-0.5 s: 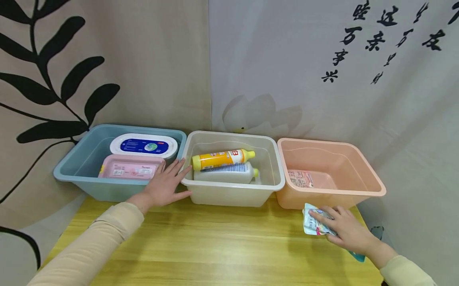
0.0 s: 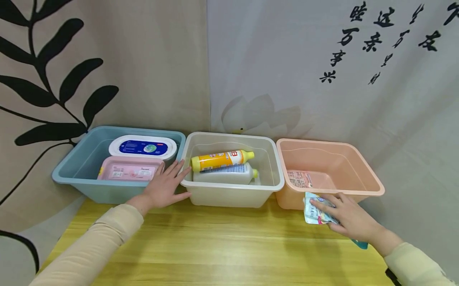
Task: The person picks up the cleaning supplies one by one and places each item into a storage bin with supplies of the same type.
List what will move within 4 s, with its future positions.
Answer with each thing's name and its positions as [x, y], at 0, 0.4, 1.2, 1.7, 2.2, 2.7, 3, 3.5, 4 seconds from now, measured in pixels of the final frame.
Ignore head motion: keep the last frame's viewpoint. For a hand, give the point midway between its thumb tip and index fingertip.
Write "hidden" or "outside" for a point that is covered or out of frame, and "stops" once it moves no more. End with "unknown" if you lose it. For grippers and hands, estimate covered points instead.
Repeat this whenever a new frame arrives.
light blue refill pouch: [328, 216] [330, 206] [330, 173] [320, 165] [310, 158] [306, 162] [305, 163] [302, 165] [299, 177]
right hand: [314, 210] [315, 201] [316, 164] unknown

